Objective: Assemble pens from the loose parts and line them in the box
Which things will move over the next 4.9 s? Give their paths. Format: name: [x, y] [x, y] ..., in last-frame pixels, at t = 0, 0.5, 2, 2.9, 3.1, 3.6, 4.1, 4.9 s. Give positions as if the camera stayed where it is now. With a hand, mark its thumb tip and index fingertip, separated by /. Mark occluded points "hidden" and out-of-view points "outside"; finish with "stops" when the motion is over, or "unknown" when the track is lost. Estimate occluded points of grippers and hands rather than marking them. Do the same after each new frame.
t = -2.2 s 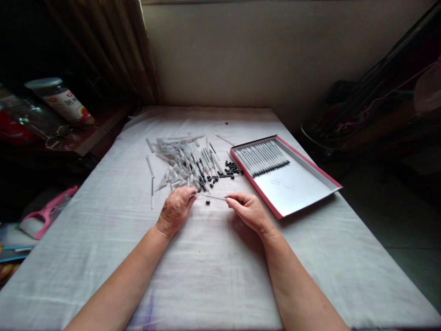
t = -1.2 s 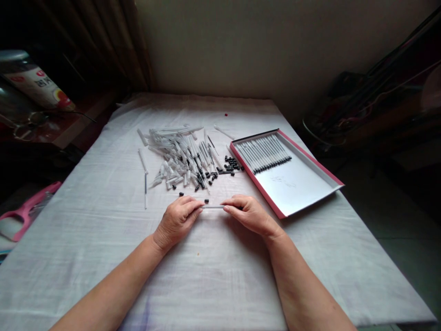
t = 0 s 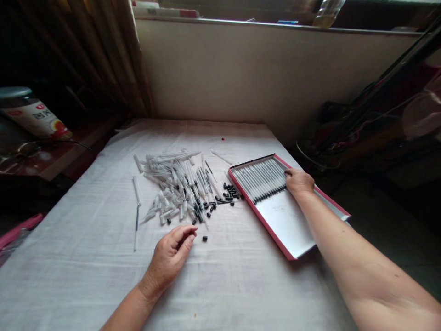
clear pen with black end: [282, 166] [285, 169] [284, 175] stops
thin black ink refill: hidden hidden hidden hidden hidden [218, 191] [229, 195] [231, 220]
left hand: [191, 237]/[197, 231] [192, 237]/[197, 232] [175, 227]/[182, 228] [190, 242]/[195, 232] [187, 238]/[190, 229] stops
right hand: [287, 175]/[284, 173] [290, 187]/[284, 184] [199, 200]/[201, 200] [222, 215]/[217, 212] [230, 203]/[226, 202] [219, 200]/[221, 199] [242, 203]/[237, 198] [263, 208]/[261, 203]

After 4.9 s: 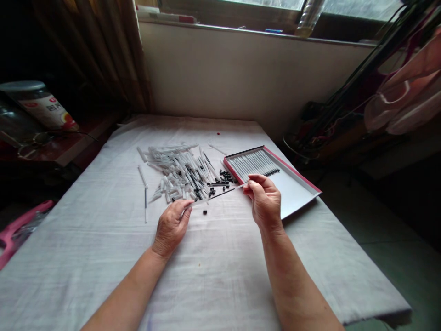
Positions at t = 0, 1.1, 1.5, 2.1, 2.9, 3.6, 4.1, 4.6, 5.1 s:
clear pen barrel: [195, 204] [197, 206] [200, 206] [203, 210] stops
small black end plug: [205, 212] [219, 203] [217, 202] [217, 208] [218, 209] hidden hidden hidden hidden
left hand: [190, 208]/[194, 202] [193, 211]/[197, 205] [195, 213]/[199, 207] [195, 215]/[200, 208] [197, 217]/[202, 212] [194, 215]/[194, 216] stops
right hand: [251, 180]/[249, 177] [219, 204]/[218, 202] [217, 206]/[216, 201] [218, 209]/[216, 210] [218, 206]/[220, 217] [220, 207]/[221, 216] [222, 206]/[220, 206] [222, 207]/[222, 209] [221, 208]/[222, 210]

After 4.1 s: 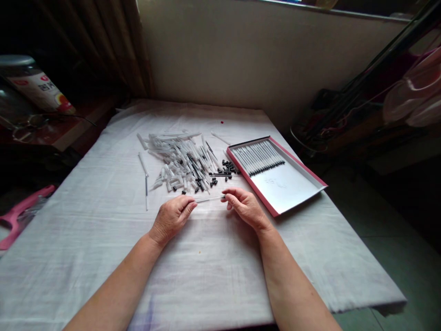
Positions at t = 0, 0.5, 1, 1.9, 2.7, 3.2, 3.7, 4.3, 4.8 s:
clear pen barrel: [206, 200] [207, 200] [207, 201] [206, 200] [212, 192] [212, 195] [208, 196] [207, 201] [207, 206]
clear pen cap: hidden hidden hidden hidden hidden [164, 188] [182, 195] [190, 201] [194, 206]
left hand: [195, 204]/[196, 205] [195, 204]/[195, 206] [195, 204]/[195, 206] [194, 204]/[195, 203] [170, 189]/[165, 186] [164, 191]/[164, 189] [182, 198]/[183, 195] [188, 204]/[191, 198] [193, 208]/[197, 205]
right hand: [224, 196]/[222, 197] [224, 198]/[224, 199] [223, 198]/[224, 200] [222, 200]/[222, 200] [225, 198]/[221, 196] [224, 199]/[220, 197] [222, 199]/[217, 196] [220, 204]/[214, 202] [218, 208]/[212, 207]

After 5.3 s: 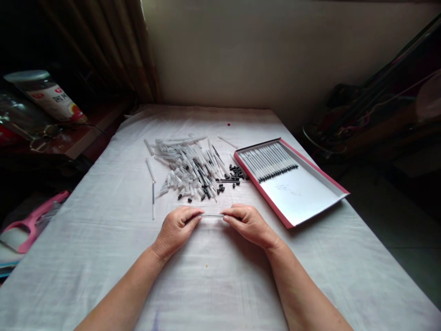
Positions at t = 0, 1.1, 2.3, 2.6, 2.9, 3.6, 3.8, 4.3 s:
clear pen barrel: [213, 215] [262, 158] [289, 154] stops
clear pen cap: [201, 215] [251, 149] hidden hidden hidden hidden hidden hidden
left hand: [200, 217]/[204, 214] [196, 208]/[199, 200] [196, 209]/[201, 205] [196, 209]/[201, 205] [196, 209]/[201, 205] [203, 216]/[206, 207] [199, 212]/[201, 206] [198, 212]/[200, 206]
right hand: [223, 218]/[218, 217] [267, 163]/[265, 165] [227, 173]/[228, 174] [227, 173]/[230, 172] [230, 172]/[232, 172] [222, 202]/[219, 203] [235, 186]/[232, 185] [237, 184]/[238, 184]

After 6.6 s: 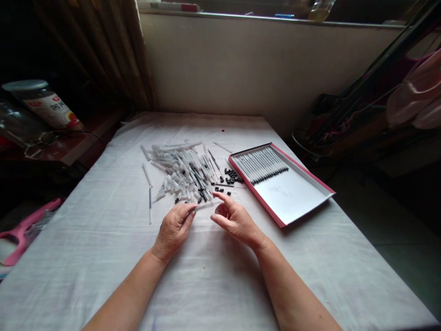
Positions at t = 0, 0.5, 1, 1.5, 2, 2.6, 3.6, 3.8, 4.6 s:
clear pen barrel: [201, 206] [200, 204] [205, 209] [209, 209] stops
small black end plug: [229, 193] [229, 192] [224, 206] [223, 207] stops
right hand: [214, 214]/[211, 195] [231, 195]/[229, 194] [226, 208]/[222, 204] [223, 210]/[219, 206] [223, 211]/[219, 208] [222, 210]/[222, 218] [224, 213]/[221, 210] stops

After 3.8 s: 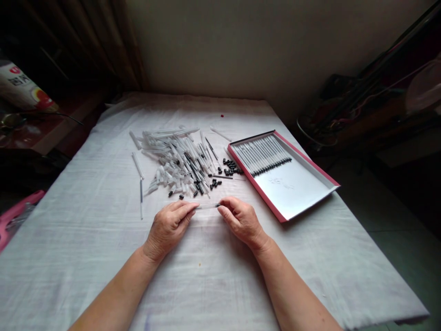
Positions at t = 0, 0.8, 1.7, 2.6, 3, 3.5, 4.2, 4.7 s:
clear pen barrel: [205, 207] [205, 207] [206, 204] [207, 206] [210, 204] [212, 199] [218, 197] [211, 206]
clear pen cap: hidden hidden hidden hidden hidden [172, 189] [182, 202] [184, 203]
left hand: [192, 213]/[199, 206] [193, 213]/[199, 207] [187, 209]/[188, 210] [189, 211]/[190, 208] [179, 201]/[180, 196] [172, 192]/[172, 187] [182, 200]/[175, 199] [187, 207]/[191, 197]
right hand: [219, 208]/[218, 207] [222, 207]/[218, 206] [227, 201]/[226, 207] [225, 203]/[221, 198] [222, 208]/[217, 207] [224, 206]/[219, 204] [228, 204]/[222, 200] [222, 210]/[219, 209]

